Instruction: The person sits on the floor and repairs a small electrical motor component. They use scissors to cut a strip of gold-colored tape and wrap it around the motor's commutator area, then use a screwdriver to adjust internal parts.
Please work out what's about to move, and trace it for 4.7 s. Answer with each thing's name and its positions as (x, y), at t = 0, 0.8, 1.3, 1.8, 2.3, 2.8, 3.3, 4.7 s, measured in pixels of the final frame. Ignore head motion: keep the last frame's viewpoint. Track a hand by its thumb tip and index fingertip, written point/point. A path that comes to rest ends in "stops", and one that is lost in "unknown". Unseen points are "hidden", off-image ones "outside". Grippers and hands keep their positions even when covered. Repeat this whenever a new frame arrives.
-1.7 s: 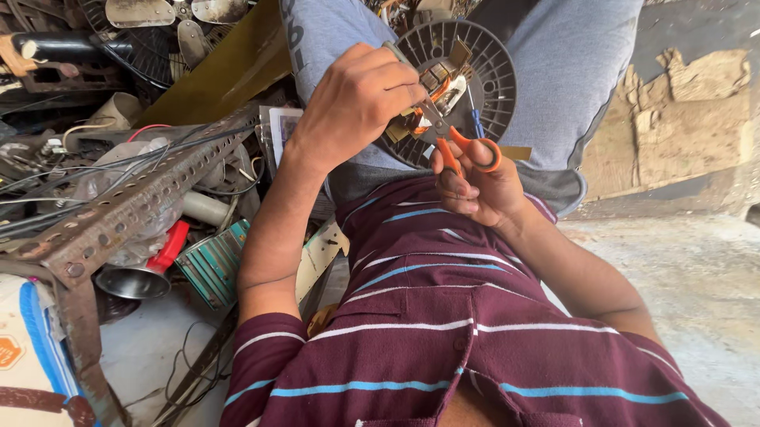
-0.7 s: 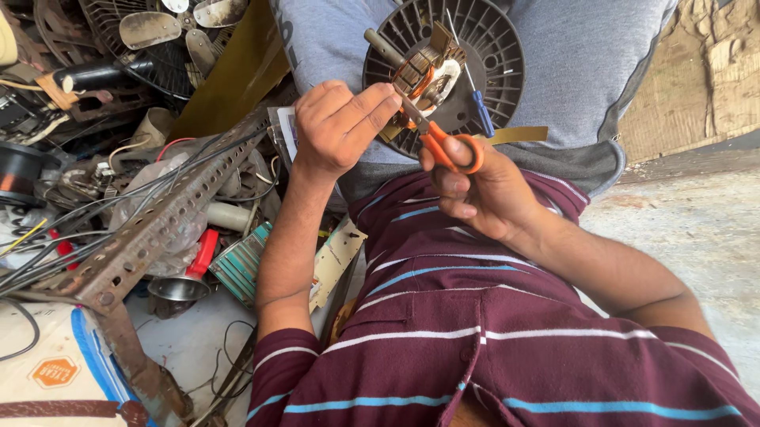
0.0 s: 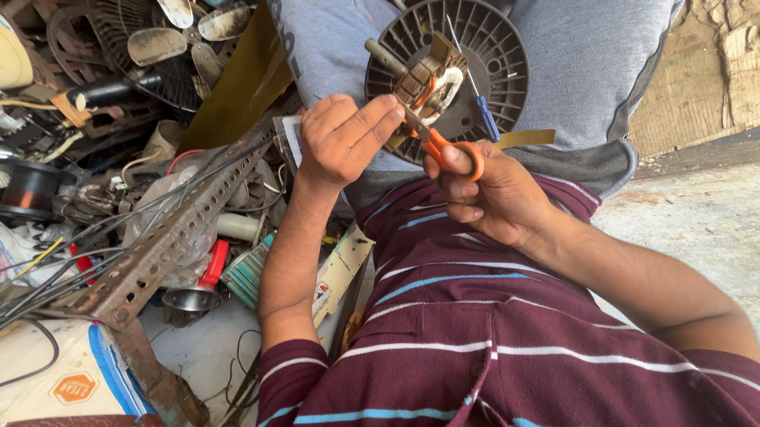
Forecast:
orange-handled scissors: (435, 142) (430, 137) (517, 139) (567, 122) (600, 107) (561, 125) (527, 146) (455, 138)
left hand: (392, 116)/(398, 105) (390, 120)/(395, 106) (343, 34)/(339, 36) (343, 24)/(340, 29) (419, 137)/(356, 78) (433, 107)/(370, 59) (420, 103)/(390, 63) (406, 110)/(410, 100)
right hand: (450, 148)/(438, 171) (446, 144)/(435, 167) (546, 144)/(501, 171) (602, 152)/(549, 149) (633, 139)/(575, 137) (597, 150)/(544, 149) (568, 159)/(516, 174) (481, 142)/(450, 163)

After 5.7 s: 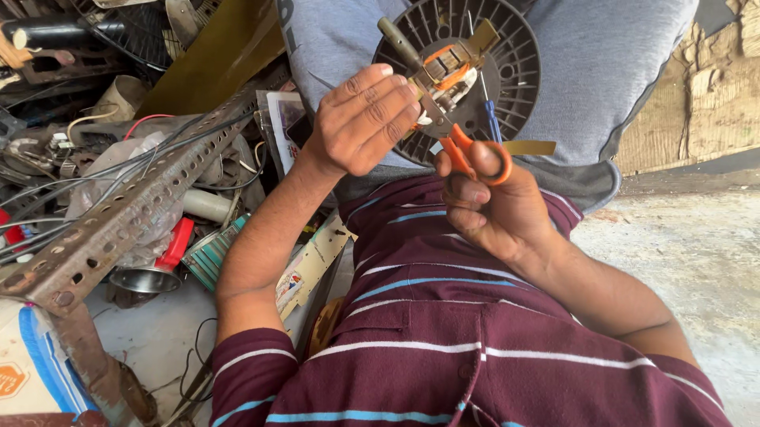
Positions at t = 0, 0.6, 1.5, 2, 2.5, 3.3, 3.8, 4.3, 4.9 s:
orange-handled scissors: (457, 140) (453, 126) (447, 124) (468, 135) (606, 132) (595, 81) (602, 91) (697, 150) (474, 166)
motor stator with copper windings and shaft: (446, 76) (446, 68) (444, 69) (435, 83) (435, 83) (440, 63) (440, 69) (431, 98) (422, 93)
left hand: (412, 108)/(415, 104) (410, 104)/(416, 96) (416, 102)/(417, 96) (386, 81)/(380, 83) (348, 5)/outside (450, 81)/(421, 17) (454, 97)/(420, 31) (390, 120)/(395, 107) (401, 131)/(400, 113)
right hand: (484, 145)/(450, 165) (482, 128)/(444, 151) (472, 125)/(439, 149) (494, 139)/(461, 155) (582, 148)/(595, 116) (581, 104)/(604, 84) (582, 108)/(604, 76) (740, 182)/(638, 166) (495, 198)/(465, 188)

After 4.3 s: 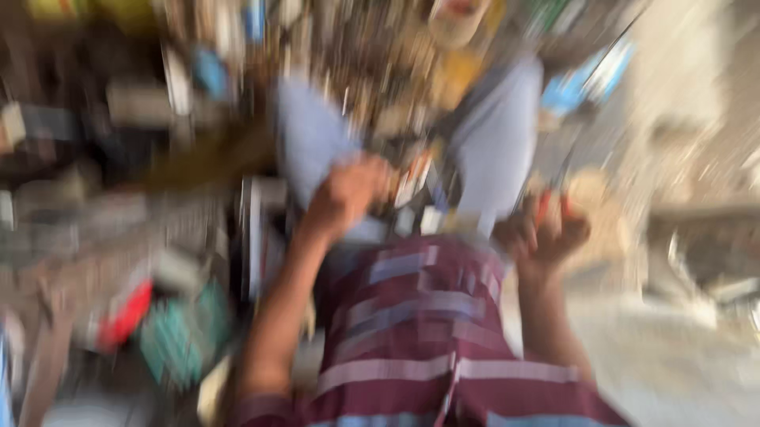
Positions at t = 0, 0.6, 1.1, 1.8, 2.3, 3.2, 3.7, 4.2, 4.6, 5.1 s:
orange-handled scissors: (553, 199) (435, 225) (426, 221) (421, 214) (421, 214) (417, 216) stops
left hand: (380, 190)/(385, 181) (391, 193)/(392, 180) (390, 190)/(387, 181) (389, 191)/(385, 186) (392, 187)/(388, 178) (392, 187)/(396, 180) (396, 184)/(410, 172) (396, 184)/(408, 172) (398, 187)/(400, 182) (397, 187)/(401, 181)
right hand: (577, 215)/(530, 210) (453, 240)/(427, 246) (445, 227)/(415, 241) (442, 220)/(417, 236) (441, 220)/(419, 236) (437, 218)/(416, 236) (432, 217)/(414, 236) (430, 219)/(415, 235) (430, 218)/(416, 233) (424, 216)/(412, 230)

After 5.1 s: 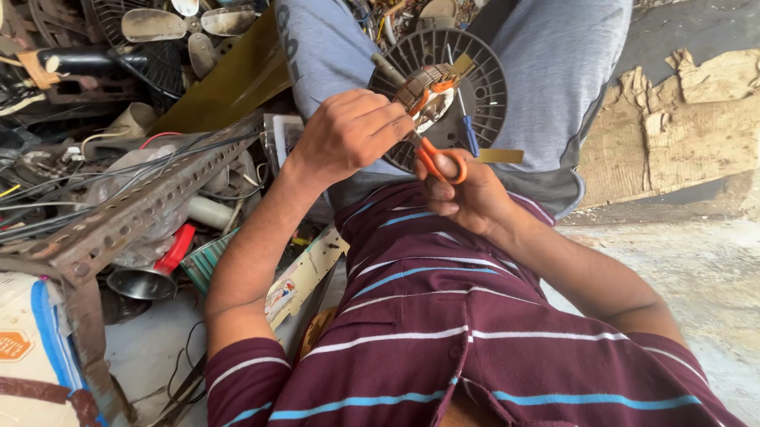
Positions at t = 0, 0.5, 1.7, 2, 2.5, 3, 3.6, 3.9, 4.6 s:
orange-handled scissors: (429, 152) (426, 145) (528, 114) (546, 122) (549, 120) (551, 119) (546, 118) (546, 117) (539, 125)
left hand: (400, 126)/(405, 117) (402, 124)/(403, 117) (273, 65)/(278, 44) (383, 116)/(355, 73) (404, 126)/(374, 88) (414, 132)/(380, 97) (411, 126)/(375, 97) (413, 125)/(382, 97) (426, 120)/(374, 80)
right hand: (438, 160)/(426, 175) (440, 148)/(424, 164) (513, 142)/(535, 121) (534, 141)/(555, 128) (540, 142)/(557, 136) (551, 141)/(558, 135) (546, 140)/(553, 135) (546, 140)/(553, 135) (542, 155)/(547, 144)

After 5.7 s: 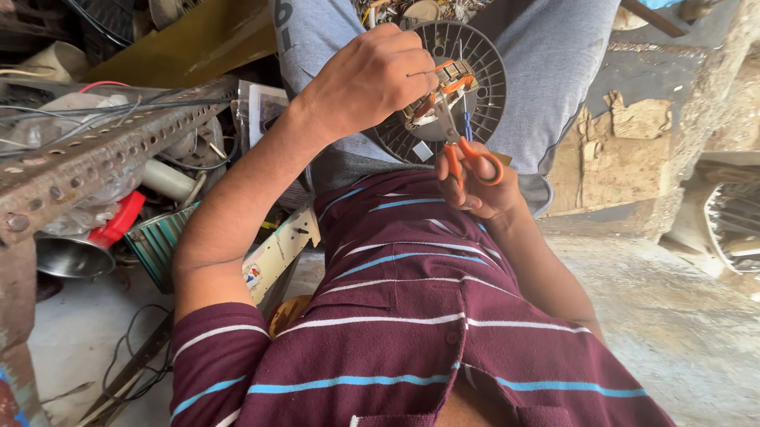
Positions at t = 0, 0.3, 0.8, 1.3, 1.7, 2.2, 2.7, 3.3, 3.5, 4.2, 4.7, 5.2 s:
orange-handled scissors: (457, 145) (450, 142) (448, 135) (445, 127) (444, 124) (445, 118) (547, 124) (540, 127) (539, 126) (548, 133) (463, 137) (453, 129)
left hand: (425, 85)/(425, 83) (424, 82)/(423, 82) (421, 85)/(417, 86) (428, 82)/(425, 80) (430, 85)/(424, 85) (429, 82)/(425, 85) (230, 13)/outside (287, 47)/(276, 37) (420, 136)/(407, 54) (426, 92)/(428, 75) (415, 77)/(416, 80) (416, 81)/(417, 82)
right hand: (488, 163)/(445, 174) (482, 149)/(439, 169) (471, 142)/(439, 159) (468, 131)/(436, 151) (469, 123)/(436, 143) (465, 116)/(436, 135) (534, 142)/(553, 130) (519, 145)/(547, 137) (519, 143)/(545, 137) (530, 143)/(544, 129) (498, 147)/(460, 164) (481, 125)/(446, 146)

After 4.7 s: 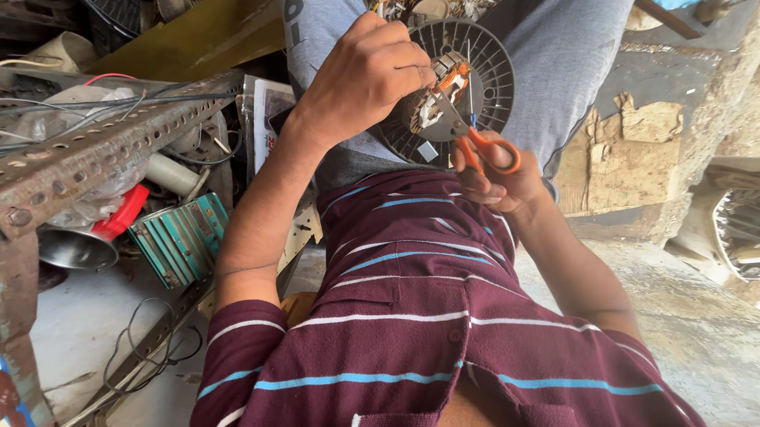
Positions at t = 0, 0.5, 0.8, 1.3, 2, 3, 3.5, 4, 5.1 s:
orange-handled scissors: (469, 138) (459, 129) (457, 127) (455, 121) (455, 112) (479, 94) (472, 106) (498, 121) (466, 99)
right hand: (504, 149)/(465, 164) (488, 126)/(451, 146) (486, 127)/(451, 140) (484, 115)/(453, 141) (488, 103)/(452, 134) (527, 75)/(463, 100) (514, 102)/(468, 124) (486, 143)/(501, 129) (471, 130)/(487, 100)

